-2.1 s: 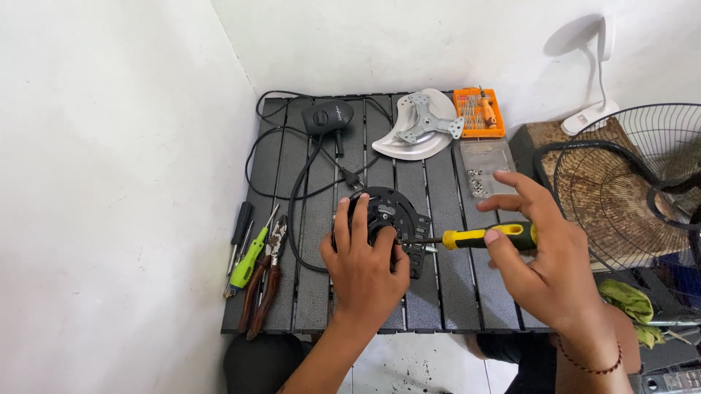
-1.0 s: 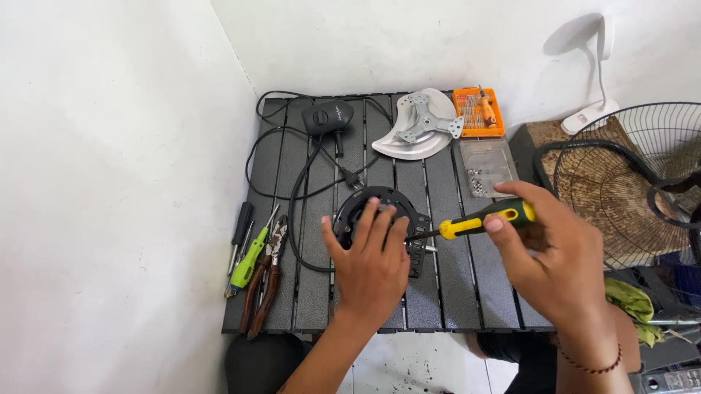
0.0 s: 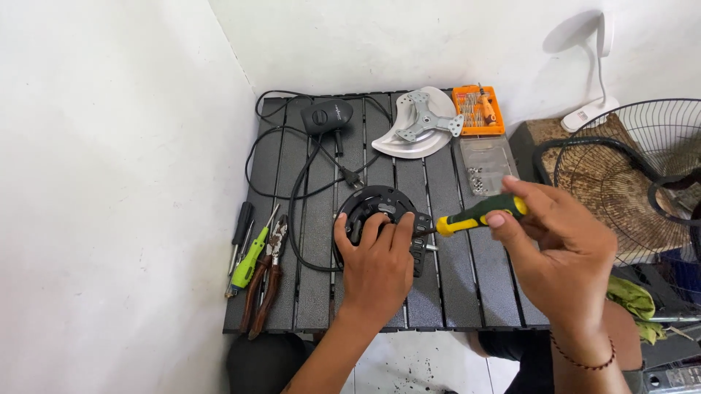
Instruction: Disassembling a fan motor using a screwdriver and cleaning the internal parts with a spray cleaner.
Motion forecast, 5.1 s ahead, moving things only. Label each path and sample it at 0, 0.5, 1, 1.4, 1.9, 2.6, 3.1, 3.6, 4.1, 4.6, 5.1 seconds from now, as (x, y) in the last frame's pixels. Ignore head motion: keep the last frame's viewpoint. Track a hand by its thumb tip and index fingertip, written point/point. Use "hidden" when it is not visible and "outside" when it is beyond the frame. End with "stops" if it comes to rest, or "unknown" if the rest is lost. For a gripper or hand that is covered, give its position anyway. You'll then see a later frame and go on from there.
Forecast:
yellow and dark green screwdriver: (464, 221) (470, 223) (475, 234) (469, 222) (474, 234) (476, 245) (468, 264) (467, 265) (467, 263) (469, 258) (447, 266)
left hand: (400, 247)/(410, 218) (400, 247)/(410, 218) (400, 247)/(410, 219) (401, 248)/(411, 219) (400, 248)/(411, 220) (457, 269)/(463, 268) (435, 275)/(418, 240) (425, 278)/(412, 246) (427, 278)/(415, 244) (464, 291)/(456, 250) (478, 301)/(472, 288)
right hand: (494, 215)/(514, 177) (510, 219)/(509, 188) (487, 223)/(509, 201) (479, 226)/(500, 196) (485, 225)/(496, 205) (491, 258)/(484, 238) (469, 273)/(458, 262) (460, 275)/(444, 266) (463, 275)/(442, 261) (467, 274)/(460, 260) (446, 282)/(447, 271)

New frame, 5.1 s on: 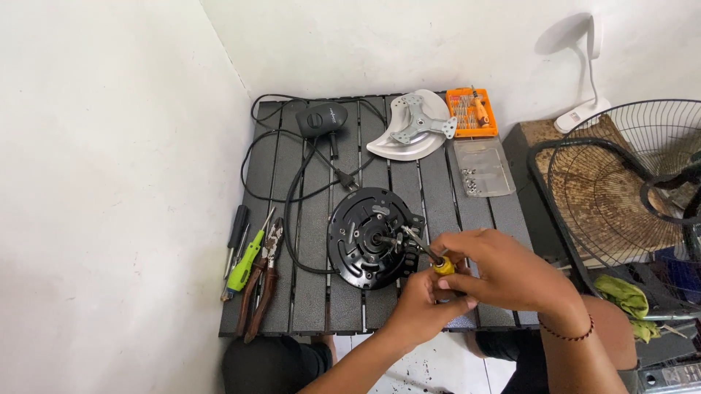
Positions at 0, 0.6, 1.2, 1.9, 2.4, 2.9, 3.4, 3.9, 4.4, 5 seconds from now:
yellow and dark green screwdriver: (442, 266) (436, 274) (444, 281) stops
small metal screw: (405, 230) (412, 244) (434, 239) (433, 248) (503, 172) (488, 162) (478, 172) hidden hidden hidden
left hand: (474, 300)/(467, 288) (466, 295)/(459, 294) (465, 300)/(466, 297) (464, 300)/(464, 297) (459, 300)/(464, 295) stops
right hand: (442, 281)/(442, 270) (429, 293)/(430, 269) (445, 260)/(437, 236) (443, 258)/(435, 253) (502, 180)/(504, 169) (487, 162)/(487, 163) (477, 168)/(483, 175) stops

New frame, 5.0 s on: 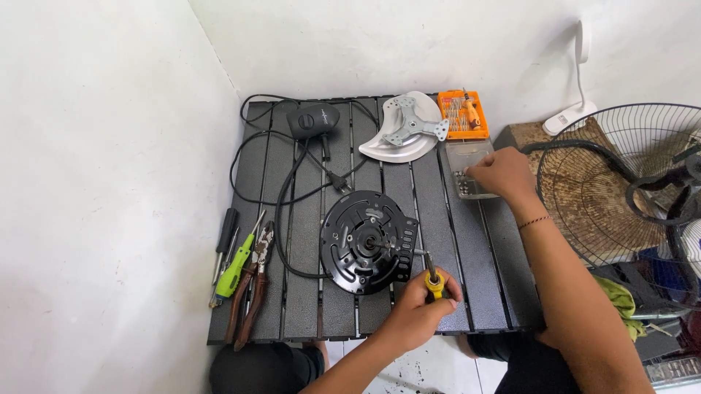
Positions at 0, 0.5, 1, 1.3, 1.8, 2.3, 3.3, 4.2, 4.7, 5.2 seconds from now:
yellow and dark green screwdriver: (435, 283) (436, 283) (433, 276) (439, 270) (474, 268) (451, 186) (464, 190) (490, 269) (457, 252) (458, 267)
round black fan motor: (366, 242) (366, 242) (366, 242) (366, 242) (366, 242) (369, 245) (374, 280) (372, 288) stops
left hand: (451, 304)/(454, 297) (451, 304)/(455, 298) (452, 298)/(453, 294) (459, 296)/(456, 291) (474, 328)/(452, 310) (353, 233)/(342, 215) (365, 278)/(358, 272) (355, 271)/(379, 255) (355, 273)/(379, 264) (356, 271)/(384, 257)
right hand: (467, 168)/(474, 181) (465, 163)/(494, 180) (470, 163)/(476, 176) (459, 279)/(436, 259) (486, 278)/(458, 275) (461, 174)/(437, 176) (470, 206)/(461, 180) (513, 261)/(569, 247) (478, 246)/(519, 234) (460, 265)/(503, 247)

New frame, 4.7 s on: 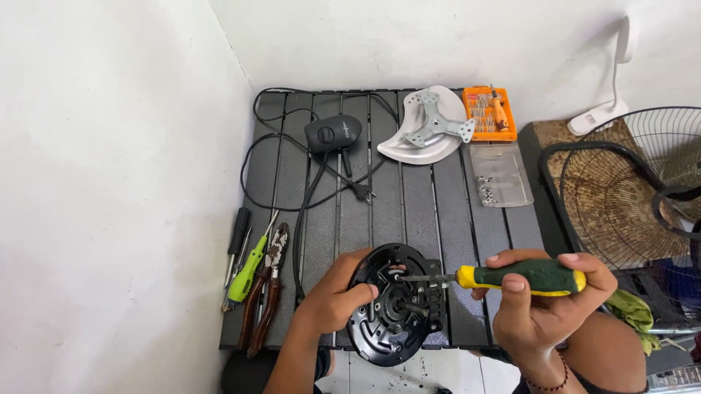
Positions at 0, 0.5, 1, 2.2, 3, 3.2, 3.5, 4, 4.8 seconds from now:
yellow and dark green screwdriver: (491, 278) (488, 290) (485, 297) (494, 272) (489, 296) (487, 281) stops
right hand: (516, 274)/(562, 264) (491, 288)/(540, 273) (499, 306)/(534, 293) (519, 254)/(529, 262) (500, 300)/(534, 288) (502, 275)/(531, 283) (521, 266)/(526, 284) (520, 257)/(525, 280) (527, 277)/(526, 267)

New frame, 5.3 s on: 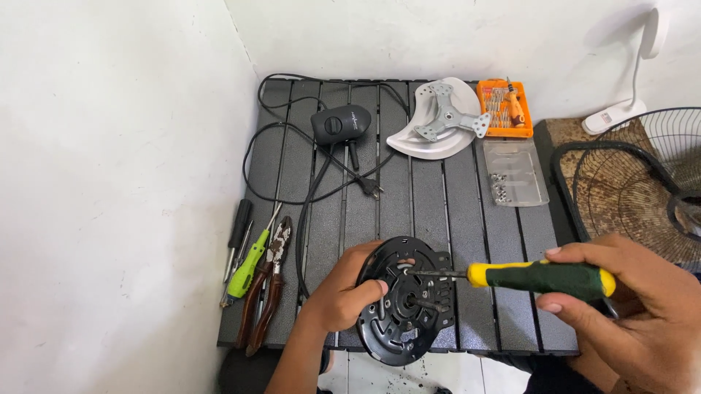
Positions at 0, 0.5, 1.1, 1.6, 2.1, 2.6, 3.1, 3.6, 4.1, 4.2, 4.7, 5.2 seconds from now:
yellow and dark green screwdriver: (506, 276) (505, 285) (508, 292) (501, 274) (511, 270) (523, 289) (536, 275) (488, 264) (483, 258) stops
left hand: (384, 286)/(414, 271) (386, 284)/(413, 275) (384, 284)/(411, 275) (384, 285)/(406, 280) (387, 280)/(410, 272) (389, 279)/(412, 268) (386, 282)/(407, 276) (398, 288)/(383, 314) (391, 285)/(407, 282) (390, 284)/(400, 280) (390, 276)/(405, 273) (397, 267)/(383, 289)
right hand: (540, 303)/(549, 253) (532, 280)/(537, 280) (526, 311)/(522, 294) (527, 275)/(545, 249) (528, 254)/(534, 249) (536, 294)/(530, 264) (545, 292)/(561, 276) (490, 278)/(502, 256) (561, 221)/(565, 222) (554, 231)/(555, 233) (554, 229)/(551, 230) (535, 217)/(534, 208)

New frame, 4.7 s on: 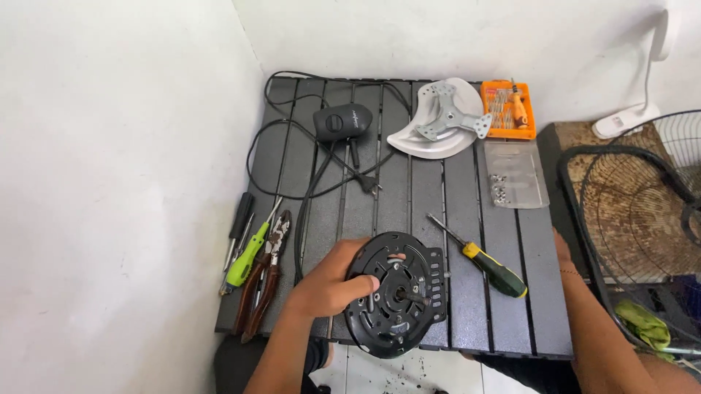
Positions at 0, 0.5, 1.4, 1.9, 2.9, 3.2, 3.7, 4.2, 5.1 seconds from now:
yellow and black spray cleaner can: hidden hidden (558, 218) (670, 248) (584, 327) (484, 373) (550, 333) (527, 349) (446, 309)
left hand: (378, 276)/(393, 273) (383, 267)/(367, 288) (370, 284)/(368, 287) (375, 287)/(373, 289) (379, 285)/(396, 281) (378, 284)/(393, 282) (378, 285)/(397, 281) (377, 285)/(400, 279) (378, 287)/(364, 288)
right hand: (557, 236)/(555, 237) (539, 223)/(538, 214) (548, 236)/(555, 212) outside (645, 314)/(584, 246) (505, 369)/(474, 272) (564, 346)/(563, 247) (549, 341)/(567, 233) (440, 330)/(408, 279)

